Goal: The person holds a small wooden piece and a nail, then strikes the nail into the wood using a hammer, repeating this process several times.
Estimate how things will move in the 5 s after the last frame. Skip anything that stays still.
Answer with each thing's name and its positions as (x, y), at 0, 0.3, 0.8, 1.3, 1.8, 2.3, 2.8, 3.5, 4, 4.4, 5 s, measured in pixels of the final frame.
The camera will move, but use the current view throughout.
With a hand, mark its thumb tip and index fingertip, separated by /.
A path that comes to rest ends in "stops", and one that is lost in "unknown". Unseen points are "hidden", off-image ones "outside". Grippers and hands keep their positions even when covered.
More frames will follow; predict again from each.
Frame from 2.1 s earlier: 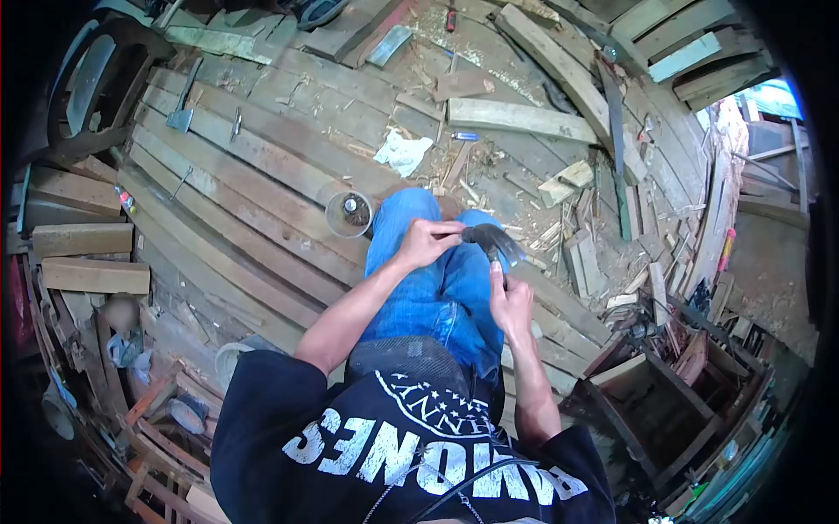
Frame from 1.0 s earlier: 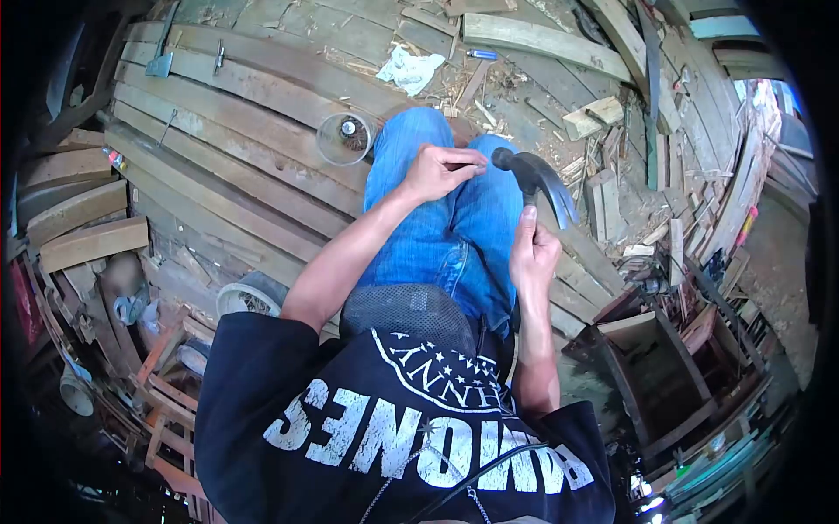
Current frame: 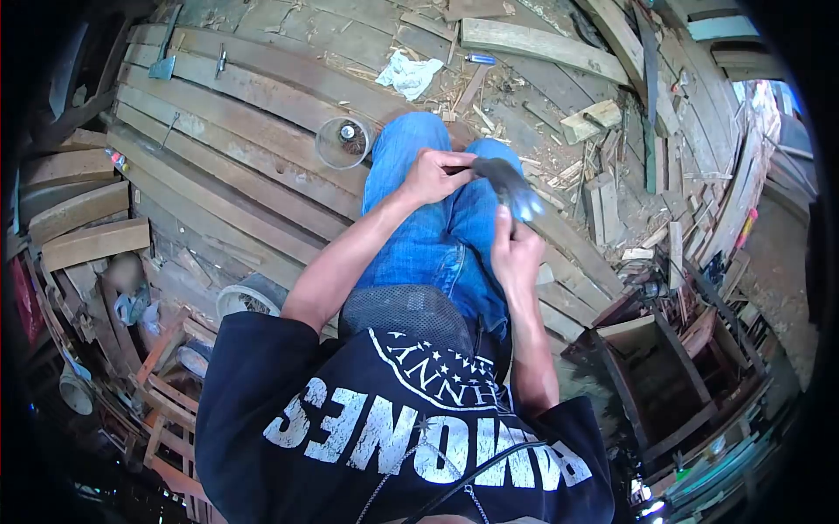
steel claw hammer: (506, 191) (513, 193) (514, 199) (520, 198) (514, 197) (523, 196) (522, 192) (507, 188) (529, 195) (506, 192) (539, 191)
small dark wooden piece with nail: (459, 170) (465, 171) (471, 170) (478, 171) (472, 167) (473, 167) (472, 168) (468, 167) (471, 167) (468, 169) (474, 163)
left hand: (472, 175)/(478, 163) (479, 175)/(482, 161) (484, 175)/(485, 164) (492, 183)/(474, 177) (491, 187)/(482, 181) (485, 185)/(482, 180) (480, 185)/(487, 177) (479, 185)/(485, 176) (481, 186)/(482, 180) (479, 185)/(480, 179) (490, 170)/(475, 171)
right hand: (500, 208)/(502, 235) (503, 214)/(502, 234) (510, 215)/(506, 248) (514, 217)/(510, 250) (512, 216)/(505, 247) (514, 213)/(508, 242) (509, 213)/(505, 240) (509, 210)/(507, 229) (506, 214)/(504, 228) (505, 213)/(504, 227) (535, 213)/(527, 239)

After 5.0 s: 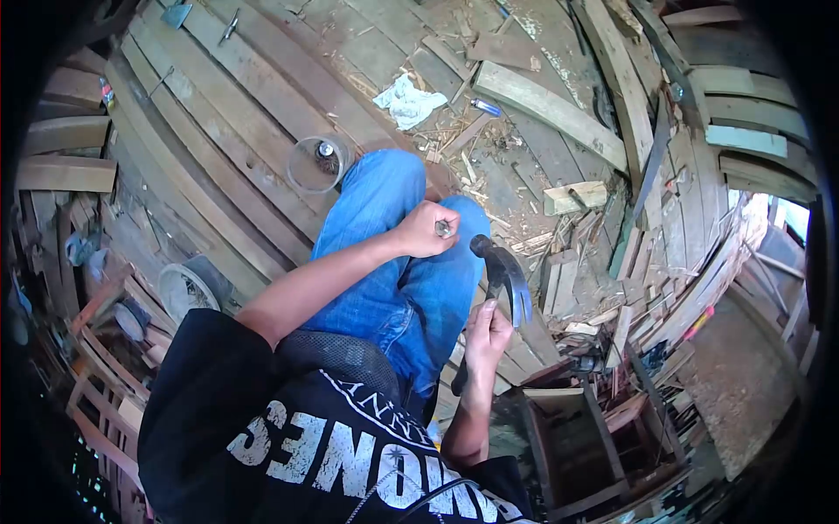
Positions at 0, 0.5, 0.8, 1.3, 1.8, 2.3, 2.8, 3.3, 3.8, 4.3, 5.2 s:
steel claw hammer: (499, 278) (491, 277) (505, 273) (485, 278) (484, 276) (493, 280) (489, 281) (477, 279) (479, 275) (491, 281) (474, 272)
right hand: (488, 300)/(473, 321) (481, 293)/(467, 312) (497, 293)/(473, 316) (475, 296)/(464, 309) (473, 290)/(463, 304) (474, 301)/(466, 305) (473, 301)/(466, 312) (467, 298)/(461, 308) stops

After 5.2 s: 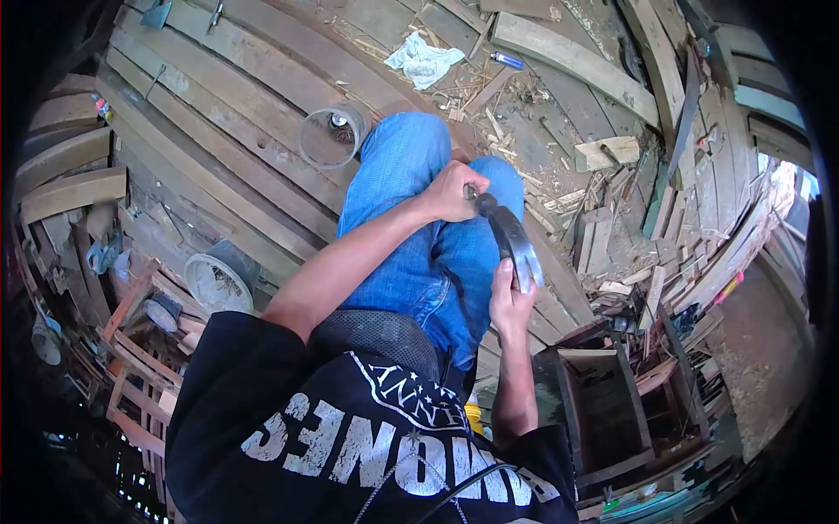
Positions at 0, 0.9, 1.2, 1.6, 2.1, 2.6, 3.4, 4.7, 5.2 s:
steel claw hammer: (509, 241) (532, 241) (532, 240) (543, 231) (553, 230) (554, 226) (543, 239) (534, 220) (528, 229)
left hand: (485, 201)/(464, 196) (491, 215)/(494, 201) (494, 213)/(494, 206) (496, 210)/(496, 183) (507, 190)/(503, 187) (500, 186)/(496, 187) (484, 202)/(492, 182) (486, 194)/(472, 201) (479, 204)/(478, 207)
right hand: (502, 263)/(497, 275) (519, 257)/(512, 265) (519, 255)/(511, 268) (525, 249)/(515, 265) (538, 248)/(527, 274) (540, 249)/(542, 237) (522, 256)/(524, 246) (535, 246)/(518, 280) (526, 253)/(514, 284)

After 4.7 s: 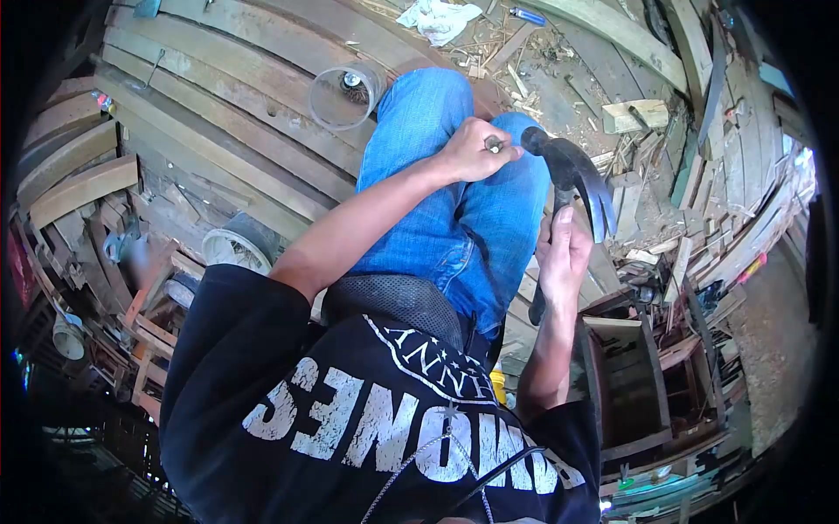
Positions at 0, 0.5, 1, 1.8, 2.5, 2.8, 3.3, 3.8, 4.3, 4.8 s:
steel claw hammer: (568, 179) (560, 189) (560, 188) (555, 213) (568, 204) (551, 209) (550, 207) (565, 205) (548, 205) (558, 212)
left hand: (513, 151)/(499, 158) (506, 162)/(504, 165) (509, 169)/(481, 170) (522, 151)/(499, 152) (505, 168)/(512, 144) (500, 162)/(512, 144) (505, 161)/(513, 151) (502, 161)/(508, 150) (502, 159)/(511, 150) (498, 155)/(507, 146)
right hand: (569, 207)/(550, 245) (559, 215)/(545, 249) (558, 213)/(545, 250) (550, 238)/(536, 261) (567, 227)/(547, 262) (546, 230)/(533, 257) (545, 226)/(531, 256) (560, 232)/(538, 263) (539, 228)/(527, 246) (539, 232)/(530, 239)

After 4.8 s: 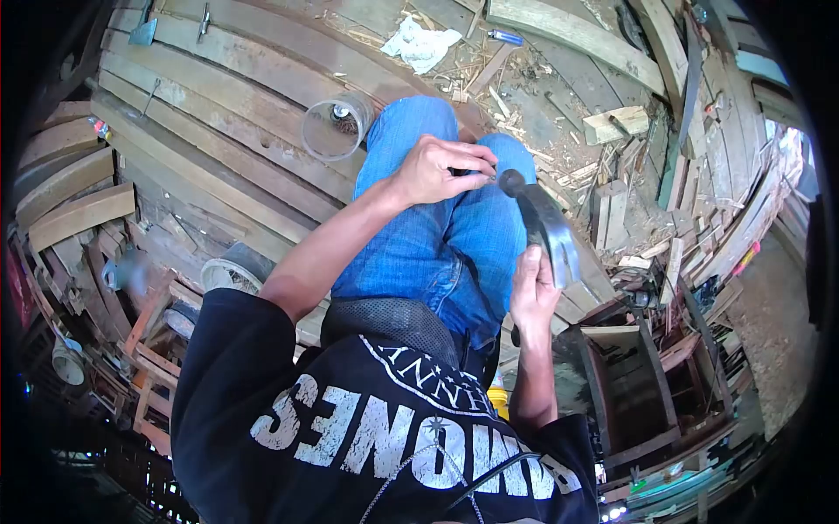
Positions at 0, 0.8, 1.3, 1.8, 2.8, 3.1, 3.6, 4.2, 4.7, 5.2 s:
steel claw hammer: (541, 227) (528, 325) (520, 338) (492, 232) (522, 221) (519, 222) (530, 223) (515, 222) (517, 225) (519, 227)
left hand: (481, 178)/(489, 168) (470, 182)/(477, 167) (475, 198)/(480, 184) (473, 192)/(480, 181) (478, 186)/(481, 175) (479, 186)/(483, 177) (478, 186)/(481, 175) (478, 179)/(499, 168) (478, 186)/(491, 175) (474, 192)/(492, 176)
right hand: (524, 247)/(517, 254) (513, 348)/(509, 338) (504, 358)/(503, 343) (497, 263)/(495, 261) (518, 249)/(515, 252) (512, 249)/(511, 248) (517, 250)/(515, 240) (507, 250)/(507, 255) stops

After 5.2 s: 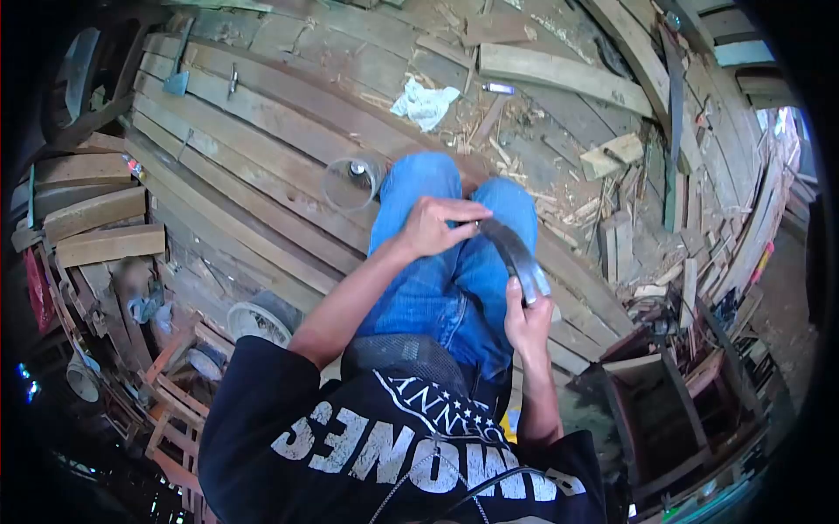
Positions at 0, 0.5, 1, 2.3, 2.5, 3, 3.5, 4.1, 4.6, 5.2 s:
left hand: (472, 231)/(486, 215) (476, 227)/(486, 213) (474, 226)/(484, 212) (474, 228)/(483, 212) (472, 228)/(483, 209) (476, 224)/(485, 205) (471, 226)/(485, 209) (476, 226)/(485, 208) (480, 226)/(488, 206) (470, 223)/(494, 185)

